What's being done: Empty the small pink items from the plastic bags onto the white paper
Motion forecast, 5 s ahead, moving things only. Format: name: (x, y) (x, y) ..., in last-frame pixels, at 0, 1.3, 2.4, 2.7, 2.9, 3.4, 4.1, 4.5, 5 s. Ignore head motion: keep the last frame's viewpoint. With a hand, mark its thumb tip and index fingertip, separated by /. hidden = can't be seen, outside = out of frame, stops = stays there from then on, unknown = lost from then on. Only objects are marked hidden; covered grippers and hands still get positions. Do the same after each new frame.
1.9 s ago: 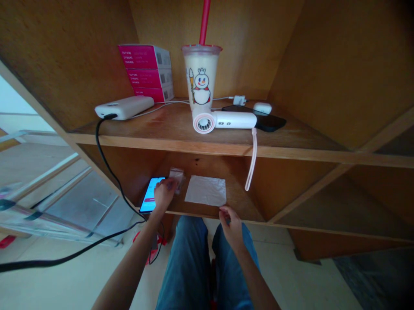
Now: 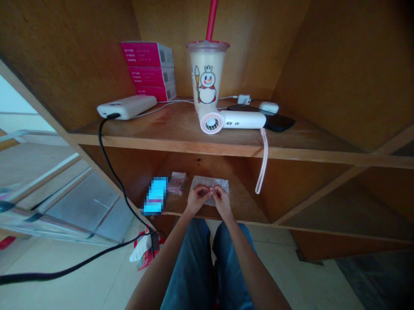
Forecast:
small clear plastic bag: (211, 190) (205, 192) (208, 186) (207, 186) (207, 186) (203, 186) (200, 187) (196, 189) (190, 184)
left hand: (212, 193)/(211, 192) (200, 191)/(201, 195) (198, 185)/(196, 178) (201, 189)/(201, 184) (201, 188)/(201, 185) (196, 186)/(196, 182) (187, 188)/(188, 184) (188, 192)/(188, 187) (189, 191)/(186, 186)
right hand: (212, 190)/(211, 194) (209, 196)/(208, 201) (218, 182)/(212, 182) (216, 185)/(212, 182) (215, 185)/(210, 185) (213, 187)/(210, 191) (209, 179)/(211, 186) (206, 184)/(207, 187) (209, 186)/(209, 187)

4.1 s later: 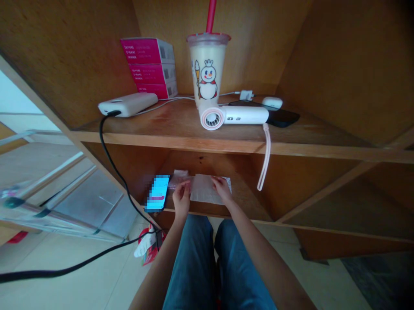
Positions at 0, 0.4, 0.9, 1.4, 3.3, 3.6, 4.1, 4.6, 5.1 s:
small clear plastic bag: (201, 185) (197, 187) (191, 182) (193, 182) hidden hidden (192, 184) stops
small clear plastic bag: (179, 177) (179, 177) (179, 177) (179, 177) (203, 180) (212, 182) (210, 182) (214, 184) (214, 183)
left hand: (188, 186)/(189, 182) (189, 190)/(189, 185) (190, 189)/(188, 183) (197, 195)/(202, 185) (191, 176)/(195, 179) (203, 178)/(203, 178) (214, 185)/(214, 185) stops
right hand: (211, 177)/(213, 184) (208, 182)/(209, 185) (210, 184)/(210, 185) (213, 183)/(213, 184) (220, 186)/(217, 184) (221, 183)/(219, 186) (218, 186)/(217, 188) (219, 188)/(217, 191) (219, 186)/(216, 185)

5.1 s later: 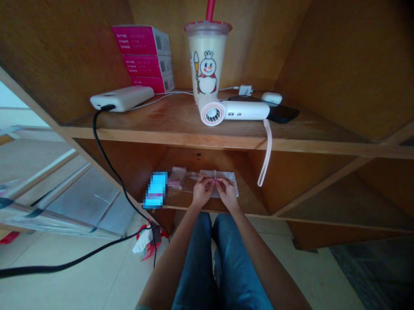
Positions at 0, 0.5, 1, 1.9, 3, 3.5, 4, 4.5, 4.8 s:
small clear plastic bag: (212, 179) (214, 180) (215, 182) (216, 180) (218, 181) (205, 186) (191, 178) (193, 176) (194, 175)
left hand: (213, 183)/(215, 181) (214, 183)/(215, 181) (214, 183)/(215, 183) (209, 182)/(211, 179) (211, 181)/(214, 176) (202, 182)/(195, 176) (186, 181)/(186, 177) (197, 185)/(201, 176) (199, 185)/(204, 177)
right hand: (217, 183)/(215, 181) (218, 183)/(215, 183) (217, 184)/(216, 184) (226, 181)/(221, 180) (225, 180)/(221, 183) (212, 180)/(214, 187) (221, 177)/(221, 184) (217, 180)/(218, 183) (216, 180)/(218, 182)

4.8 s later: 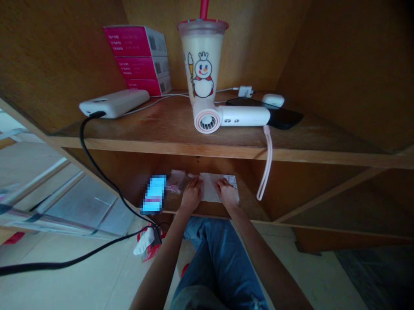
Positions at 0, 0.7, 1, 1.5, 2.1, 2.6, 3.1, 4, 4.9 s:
small clear plastic bag: (177, 179) (177, 179) (177, 179) (177, 179) (177, 181) (187, 180) (208, 185) (214, 187) (214, 186)
left hand: (198, 189)/(203, 181) (199, 189)/(202, 181) (199, 190)/(202, 182) (195, 187)/(197, 181) (178, 186)/(178, 183) (178, 179)/(182, 183) (210, 184)/(202, 175) (217, 190)/(217, 188) (215, 189)/(217, 189)
right hand: (216, 183)/(218, 185) (216, 183)/(217, 180) (225, 184)/(226, 179) (224, 186)/(222, 181) (230, 184)/(227, 183) (230, 185)/(227, 184) (222, 186)/(219, 187) (217, 190)/(217, 191) (219, 190)/(217, 190)

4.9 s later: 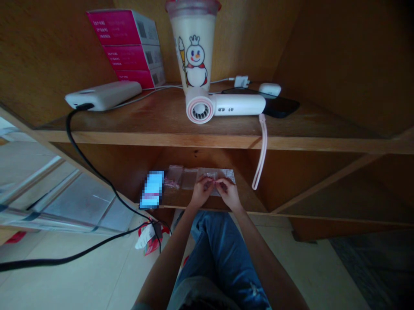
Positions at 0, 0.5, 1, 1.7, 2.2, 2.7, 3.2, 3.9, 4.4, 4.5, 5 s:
left hand: (213, 182)/(215, 183) (215, 186)/(215, 187) (210, 184)/(212, 186) (207, 182)/(204, 181) (205, 180)/(205, 177) (204, 179)/(196, 170) (204, 179)/(198, 171) (199, 178)/(200, 174) (201, 180)/(202, 175) (204, 182)/(204, 175) (204, 184)/(204, 178)
right hand: (217, 184)/(215, 183) (218, 184)/(216, 184) (223, 182)/(221, 180) (226, 179)/(224, 179) (217, 179)/(220, 183) (220, 178)/(219, 179) (217, 175)/(214, 179) (218, 177)/(213, 175) (217, 178)/(213, 177) (218, 178)/(214, 177) (217, 180)/(215, 181)

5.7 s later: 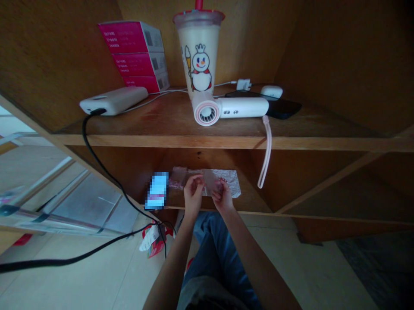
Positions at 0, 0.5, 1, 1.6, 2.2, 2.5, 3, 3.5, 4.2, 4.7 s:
small clear plastic bag: (210, 181) (209, 185) (204, 182) (193, 177) stops
left hand: (202, 181)/(202, 177) (205, 182)/(202, 175) (193, 176)/(192, 172) (188, 183)/(189, 178) (192, 185)/(194, 179) (193, 185)/(196, 181) (193, 184)/(196, 179) (168, 201)/(152, 194) (164, 198)/(138, 197) (183, 187)/(179, 178)
right hand: (220, 180)/(218, 184) (221, 180)/(222, 186) (230, 175)/(232, 185) (229, 166)/(227, 174) (227, 165)/(226, 175) (226, 167)/(225, 173) (226, 167)/(225, 173) (227, 167)/(227, 172) stops

